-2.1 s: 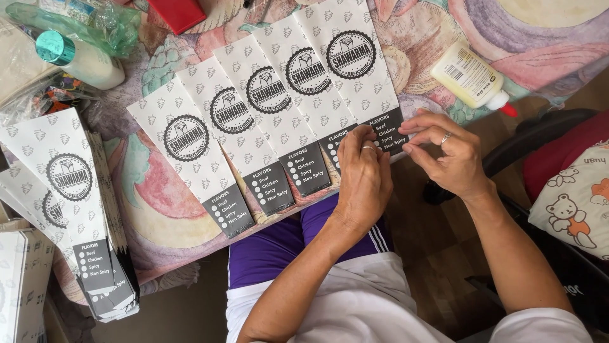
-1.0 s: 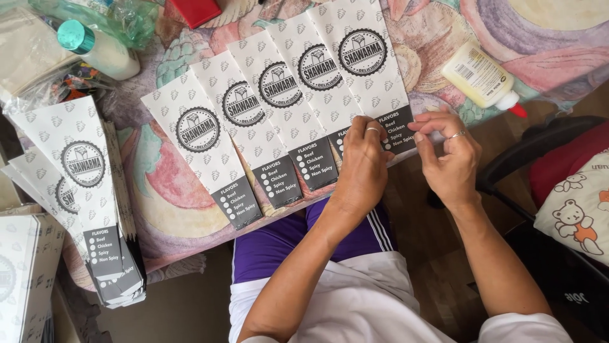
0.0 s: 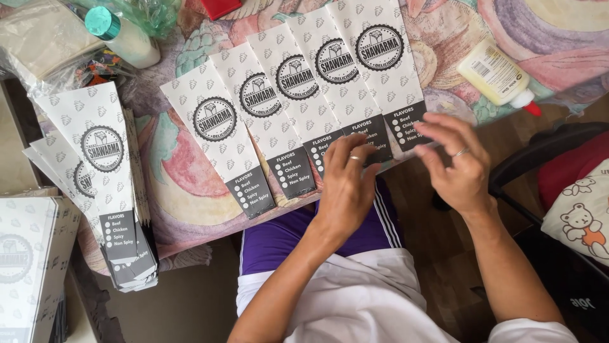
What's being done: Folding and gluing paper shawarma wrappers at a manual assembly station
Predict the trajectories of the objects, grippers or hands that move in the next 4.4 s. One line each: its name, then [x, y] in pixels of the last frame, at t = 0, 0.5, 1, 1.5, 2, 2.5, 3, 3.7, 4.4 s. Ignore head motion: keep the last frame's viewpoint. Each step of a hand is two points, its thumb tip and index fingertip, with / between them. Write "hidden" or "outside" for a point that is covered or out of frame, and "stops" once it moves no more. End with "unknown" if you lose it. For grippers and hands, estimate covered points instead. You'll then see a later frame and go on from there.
left hand: [378, 165]/[373, 151] [369, 169]/[369, 165] [369, 173]/[371, 169] [366, 164]/[364, 169] [367, 161]/[363, 168] [362, 167]/[356, 162] [367, 165]/[356, 153] [365, 165]/[359, 158] [362, 163]/[361, 151]
right hand: [414, 143]/[417, 126] [386, 162]/[385, 156] [386, 161]/[386, 161] [386, 156]/[385, 156] [382, 151]/[391, 156] [389, 143]/[393, 147] [387, 142]/[392, 145] [383, 141]/[390, 140] [380, 142]/[388, 139]

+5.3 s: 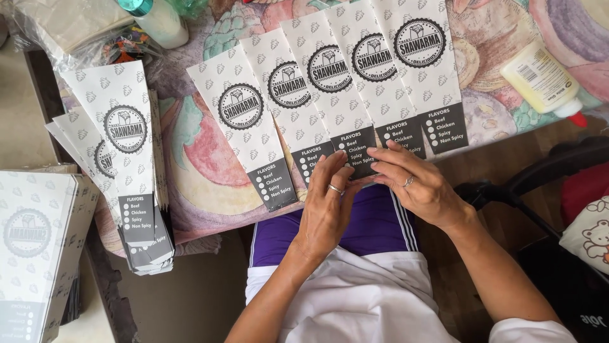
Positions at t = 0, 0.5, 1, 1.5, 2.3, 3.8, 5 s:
left hand: [358, 182]/[352, 171] [352, 186]/[352, 183] [354, 185]/[353, 182] [355, 176]/[349, 182] [344, 178]/[345, 177] [356, 176]/[347, 167] [366, 170]/[350, 164]
right hand: [371, 175]/[368, 164] [378, 176]/[374, 175] [377, 174]/[373, 175] [374, 168]/[376, 170] [380, 158]/[382, 162] [359, 162]/[375, 156] [365, 159]/[371, 165]

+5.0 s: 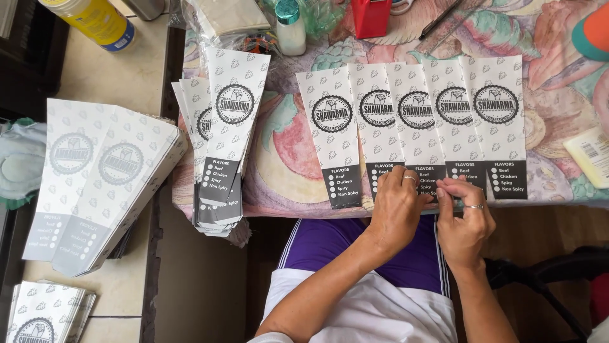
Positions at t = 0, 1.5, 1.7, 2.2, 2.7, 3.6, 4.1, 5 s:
left hand: [428, 198]/[417, 188] [379, 206]/[376, 207] [381, 203]/[376, 205] [378, 202]/[375, 208] [376, 205]/[371, 199] [378, 201]/[372, 188] [385, 203]/[373, 180] [366, 205]/[370, 192]
right hand: [439, 183]/[445, 189] [403, 204]/[399, 201] [404, 201]/[400, 200] [401, 196]/[404, 202] [403, 189]/[404, 186] [392, 191]/[404, 184] [407, 188]/[406, 186] [416, 189]/[407, 183]

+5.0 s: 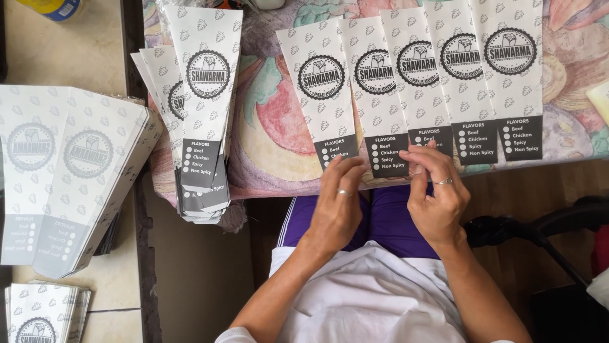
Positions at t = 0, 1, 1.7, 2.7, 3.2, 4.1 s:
left hand: [362, 179]/[365, 165] [331, 184]/[329, 182] [331, 179]/[320, 179] [333, 174]/[320, 172] [320, 175]/[318, 174] [330, 172]/[315, 165]
right hand: [417, 158]/[407, 152] [353, 178]/[353, 178] [340, 170]/[348, 163] [366, 162]/[358, 160] [357, 165]/[355, 159] [356, 164]/[351, 157]

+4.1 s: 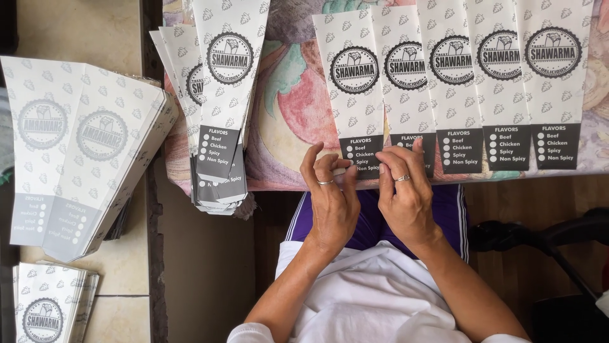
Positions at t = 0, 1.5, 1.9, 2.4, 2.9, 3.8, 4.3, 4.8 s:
bunch of printed paper shawarma wrappers: [456, 91] [456, 91] [456, 91] [456, 91] [456, 91] [441, 89] [445, 96] [447, 116]
left hand: [353, 168]/[339, 160] [318, 184]/[319, 179] [298, 193]/[309, 181] [297, 184]/[303, 167] [294, 185]/[292, 192] [392, 124]/[360, 92] [426, 102]/[381, 70] [425, 110]/[393, 84]
right hand: [381, 162]/[376, 153] [319, 186]/[320, 178] [347, 181]/[344, 178] [323, 181]/[313, 168] [335, 183]/[335, 187] [454, 116]/[497, 87] [472, 80]/[512, 84] [433, 131]/[472, 85]

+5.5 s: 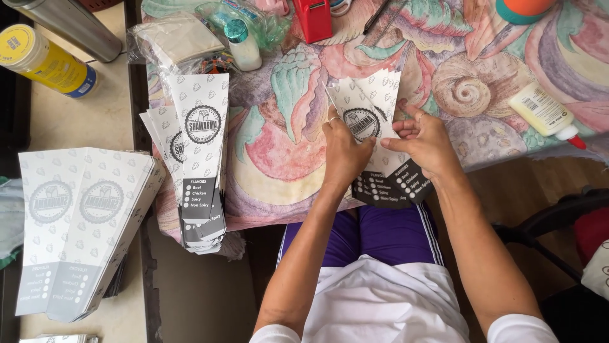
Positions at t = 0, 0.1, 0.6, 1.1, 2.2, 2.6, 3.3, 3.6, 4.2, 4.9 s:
bunch of printed paper shawarma wrappers: [376, 138] [377, 137] [340, 121] [334, 126] [347, 143] [347, 146] [348, 146] stops
left hand: [372, 140]/[330, 109] [372, 134]/[329, 108] [322, 110]/[325, 111] [324, 116]/[293, 117] [307, 152]/[278, 129] stops
right hand: [380, 145]/[406, 111] [370, 154]/[382, 125] [375, 139]/[381, 116] [372, 161]/[382, 115] [395, 153]/[411, 122] [431, 155]/[427, 138] [435, 143]/[431, 136] [430, 152]/[433, 149] [431, 142]/[433, 132] [421, 160]/[422, 132]

